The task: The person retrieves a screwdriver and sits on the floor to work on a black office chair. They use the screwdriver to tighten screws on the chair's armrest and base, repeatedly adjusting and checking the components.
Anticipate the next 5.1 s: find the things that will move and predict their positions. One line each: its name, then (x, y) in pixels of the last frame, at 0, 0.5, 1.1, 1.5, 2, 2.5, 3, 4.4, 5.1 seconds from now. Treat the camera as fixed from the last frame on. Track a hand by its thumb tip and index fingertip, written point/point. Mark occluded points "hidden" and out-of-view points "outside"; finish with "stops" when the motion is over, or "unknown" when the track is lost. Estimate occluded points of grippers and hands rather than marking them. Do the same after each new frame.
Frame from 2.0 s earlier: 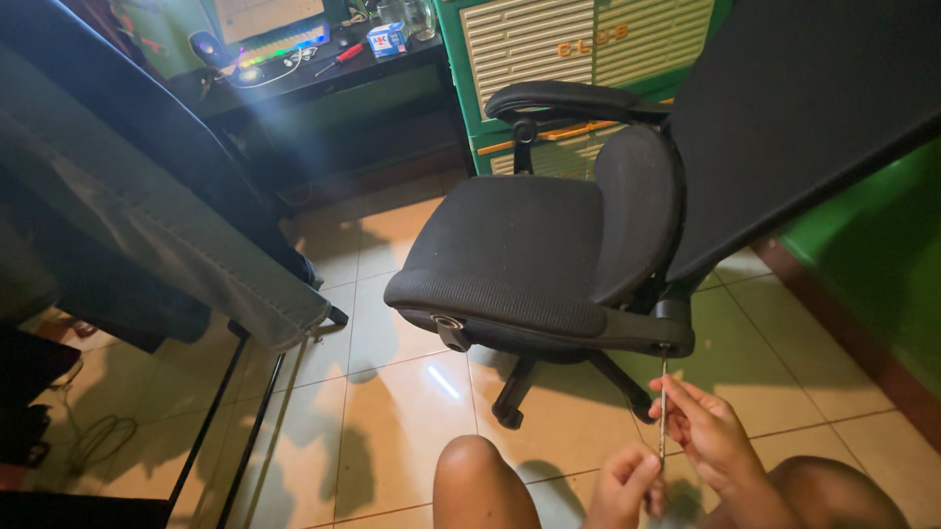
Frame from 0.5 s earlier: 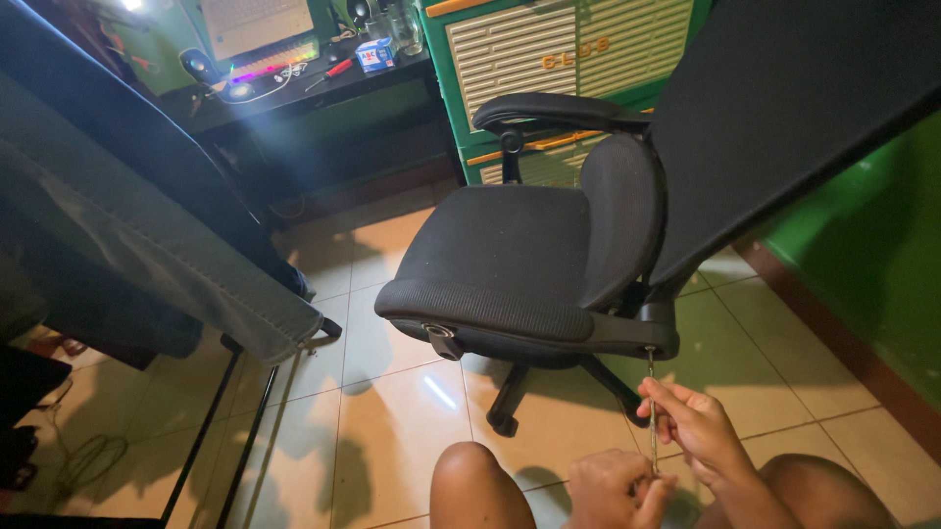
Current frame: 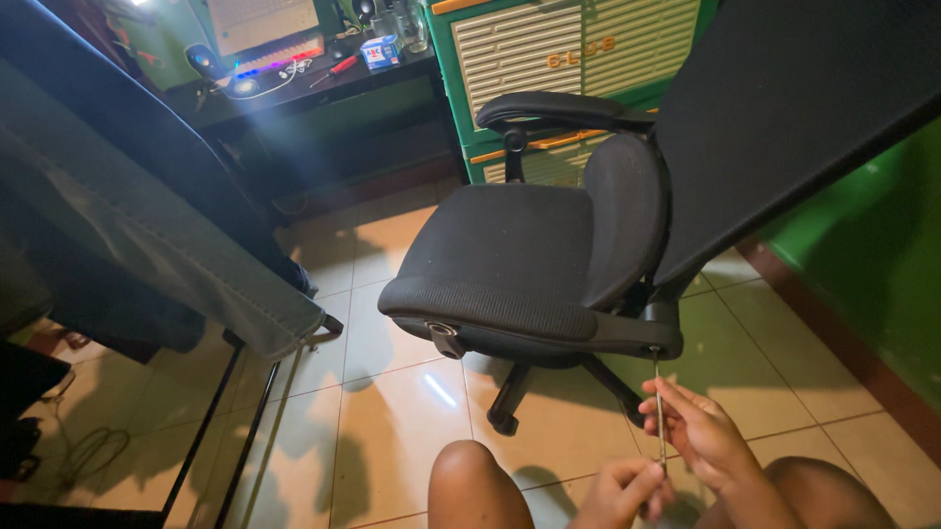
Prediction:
left hand: (659, 471)/(665, 497) (667, 471)/(660, 491) (651, 468)/(654, 484) (647, 458)/(660, 484) (667, 477)/(699, 494) (661, 478)/(655, 480) (666, 478)/(696, 491) (654, 471)/(667, 495) (645, 456)/(652, 484)

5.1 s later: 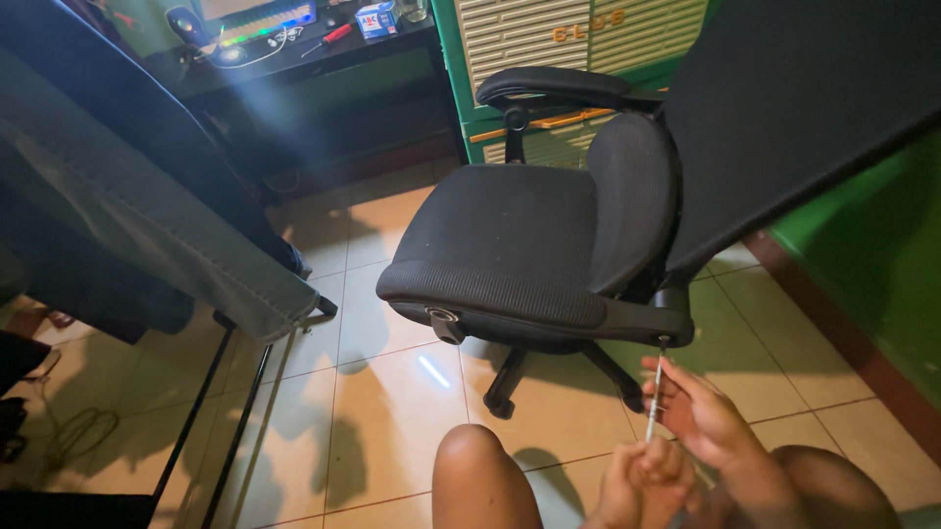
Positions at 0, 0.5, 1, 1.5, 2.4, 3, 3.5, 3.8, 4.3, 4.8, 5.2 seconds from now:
L-shaped metal screwdriver: (654, 400) (668, 402) (673, 410) (667, 403) (669, 410) stops
left hand: (647, 442)/(653, 470) (678, 465)/(678, 481) (664, 453)/(673, 469) (661, 462)/(669, 469) (684, 477)/(670, 467) (679, 481)/(661, 481) (666, 472)/(665, 485) (678, 476)/(633, 479) (682, 469)/(676, 493) (693, 471)/(667, 473) (679, 472)/(678, 505)

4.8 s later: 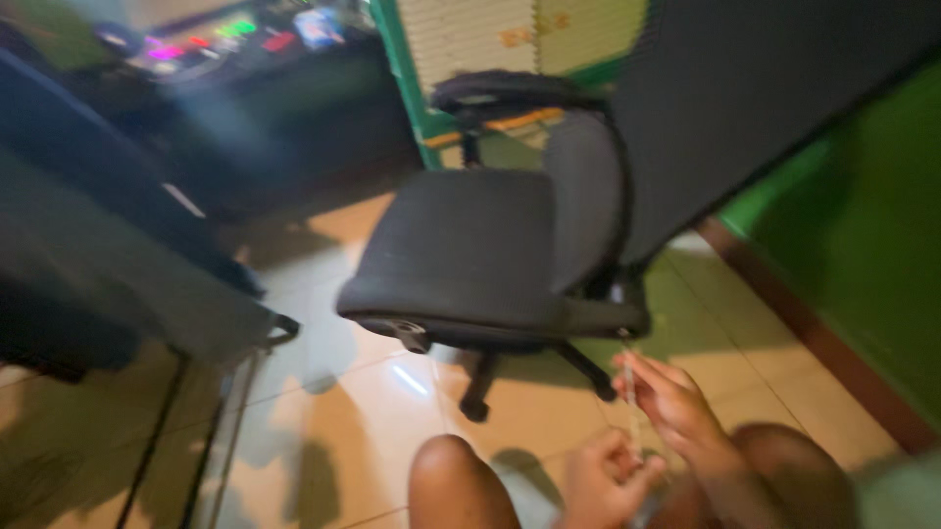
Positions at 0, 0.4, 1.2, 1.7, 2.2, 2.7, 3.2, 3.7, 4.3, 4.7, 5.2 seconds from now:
L-shaped metal screwdriver: (631, 400) (633, 405) (633, 401) (637, 400) (639, 397) (648, 414) (610, 440) (570, 444) (549, 425) (552, 424) (544, 417)
black office chair: (548, 234) (548, 234) (548, 234) (548, 234) (548, 234) (548, 234) (551, 236) (547, 235) (564, 251) (570, 253) (554, 246)
left hand: (655, 463)/(632, 468) (641, 466)/(642, 498) (645, 470)/(626, 470) (629, 454)/(650, 481) (645, 454)/(653, 477) (585, 418)/(586, 404) (399, 332)/(404, 316) (453, 352)/(441, 332) (536, 358)/(521, 348) (528, 358)/(511, 354) (568, 441)/(557, 468)
right hand: (639, 360)/(620, 363) (636, 365)/(619, 372) (638, 360)/(622, 362) (646, 352)/(622, 349) (643, 348)/(625, 346) (635, 357)/(623, 357) (588, 387)/(574, 388) (542, 406)/(534, 412) (533, 398)/(531, 404) (537, 393)/(530, 394) (529, 388)/(520, 395)

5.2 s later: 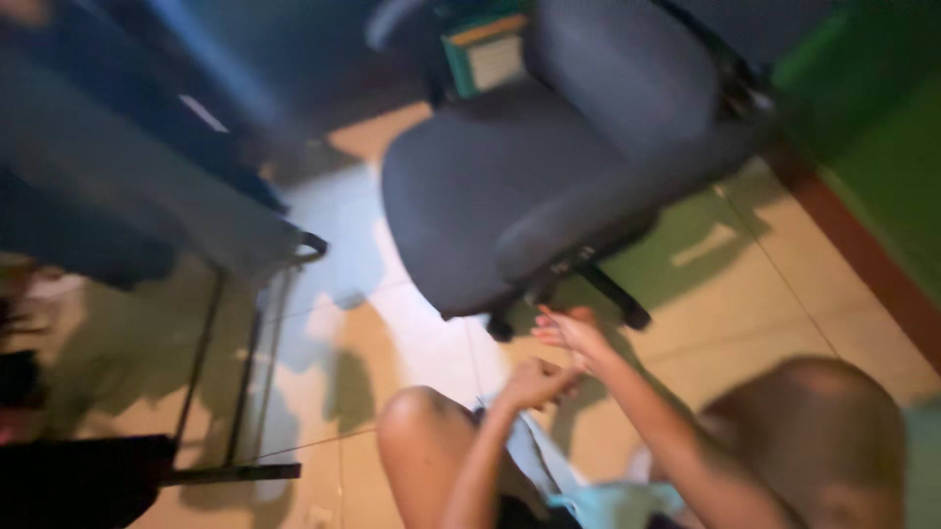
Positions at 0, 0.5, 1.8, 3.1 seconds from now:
left hand: (579, 369)/(567, 393) (588, 375)/(577, 393) (585, 375)/(574, 381) (550, 325)/(536, 308)
right hand: (546, 312)/(538, 318) (545, 306)/(543, 319) (553, 311)/(547, 317) (593, 321)/(581, 326)

